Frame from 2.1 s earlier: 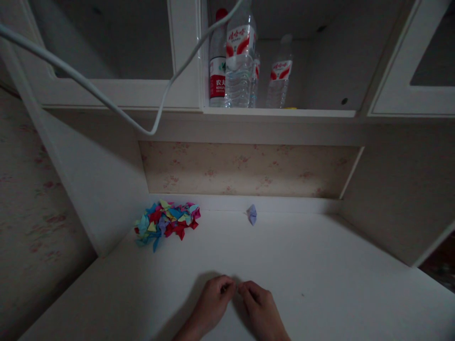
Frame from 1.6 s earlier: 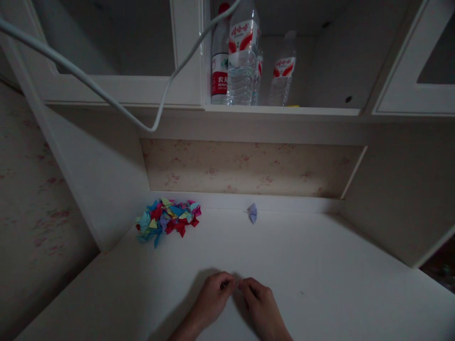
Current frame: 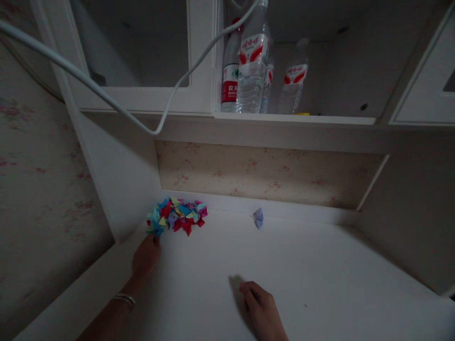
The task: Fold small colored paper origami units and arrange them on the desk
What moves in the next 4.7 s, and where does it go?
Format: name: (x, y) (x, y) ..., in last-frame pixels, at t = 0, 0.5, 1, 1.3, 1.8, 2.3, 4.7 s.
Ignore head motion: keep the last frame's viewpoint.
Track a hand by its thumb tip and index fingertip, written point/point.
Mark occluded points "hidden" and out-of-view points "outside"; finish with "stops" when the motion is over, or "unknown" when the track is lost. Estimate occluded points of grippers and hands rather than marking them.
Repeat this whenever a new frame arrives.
blue origami crane: (156, 230) (225, 258) (235, 274) (238, 279) (233, 281) (239, 283) (247, 282)
left hand: (158, 237)/(159, 240) (223, 267)/(224, 273) (227, 280)/(233, 271) (229, 285)/(237, 275) (223, 282)/(233, 273) (231, 290)/(240, 283) (240, 282)/(240, 293)
right hand: (242, 284)/(238, 297) (263, 271)/(252, 269) (262, 275)/(258, 271) (246, 291)/(256, 268) (246, 289)/(241, 295) (247, 289)/(243, 297) (252, 281)/(247, 285)

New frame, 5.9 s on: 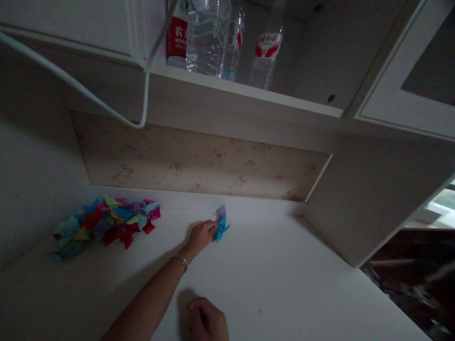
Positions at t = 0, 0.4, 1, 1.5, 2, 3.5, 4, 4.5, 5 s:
left hand: (217, 228)/(220, 230) (216, 229)/(218, 232) (215, 230)/(217, 233) (217, 231)/(219, 232) (218, 228)/(218, 231) (155, 306)/(161, 303) (139, 313)/(150, 310) (142, 309)/(142, 320) (149, 307)/(146, 326)
right hand: (191, 302)/(185, 315) (190, 302)/(185, 316) (191, 308)/(184, 318) (189, 308)/(182, 319) (189, 308)/(182, 321) (185, 312)/(181, 322) (176, 291)/(174, 305) (148, 230)/(145, 233) (130, 208)/(133, 207)

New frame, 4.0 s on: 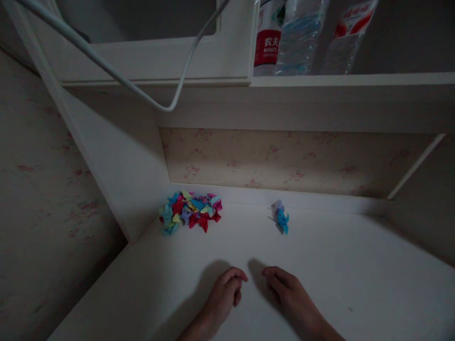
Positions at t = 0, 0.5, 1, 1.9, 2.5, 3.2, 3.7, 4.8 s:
pink origami crane: hidden hidden hidden (225, 206) (258, 270) (257, 280) (260, 284) (259, 285)
left hand: (239, 283)/(245, 282) (237, 280)/(239, 289) (241, 280)/(242, 294) unknown
right hand: (264, 272)/(262, 283) (221, 219)/(218, 221) (203, 200)/(204, 200) (231, 209)/(228, 207) (264, 278)/(258, 271) (272, 273)/(262, 271) unknown

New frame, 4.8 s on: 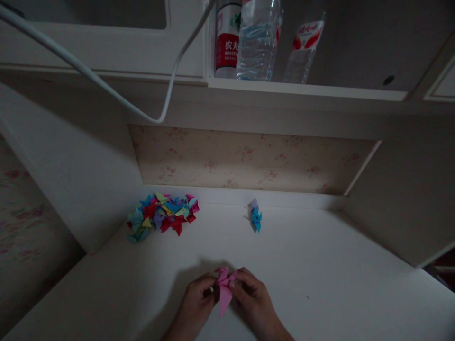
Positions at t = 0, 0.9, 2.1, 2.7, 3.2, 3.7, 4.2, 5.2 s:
pink origami crane: (225, 284) (265, 209) stops
left hand: (225, 286)/(228, 295) (224, 285)/(224, 293) (221, 288)/(225, 293) (221, 288)/(226, 291) (217, 279)/(220, 284) (194, 221)/(195, 219) (192, 223)/(195, 219) (193, 218)/(197, 216)
right hand: (231, 282)/(227, 290) (270, 207)/(268, 207) (267, 208)/(264, 206) (277, 219)/(277, 214) (241, 281)/(236, 277) (238, 282)/(232, 286) (239, 282)/(235, 289) (236, 284)/(234, 289)

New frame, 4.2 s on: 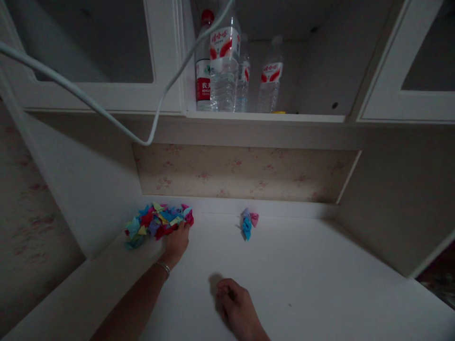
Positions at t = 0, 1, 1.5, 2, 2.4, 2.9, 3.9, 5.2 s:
red origami boat: (190, 221) (191, 224) (189, 226) (204, 253) (226, 292) (223, 280) (221, 276) (220, 274)
right hand: (219, 285)/(217, 293) (217, 287)/(216, 294) (218, 287)/(216, 296) (223, 281)/(221, 280) (232, 276)/(228, 272) (229, 276)/(228, 279) (230, 274)/(227, 277) (227, 277)/(222, 278)

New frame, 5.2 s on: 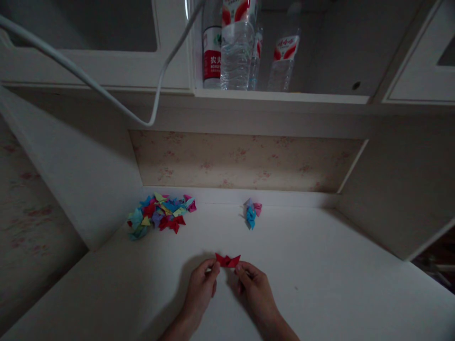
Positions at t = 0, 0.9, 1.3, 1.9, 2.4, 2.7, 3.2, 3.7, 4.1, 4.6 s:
red origami boat: (228, 261) (230, 261) (230, 261) (228, 262) (228, 261) (239, 249) (257, 234) (254, 234) stops
left hand: (221, 261)/(222, 265) (223, 263)/(224, 265) (223, 264)/(224, 267) (221, 260)/(220, 259) (221, 260)/(220, 262) (232, 248)/(231, 250) (251, 232)/(252, 235) (247, 232)/(249, 234) stops
right hand: (236, 264)/(230, 265) (239, 263)/(233, 263) (238, 263)/(233, 265) (237, 264)/(232, 266) (238, 263)/(232, 267) (230, 278)/(224, 285) (227, 291)/(218, 294) stops

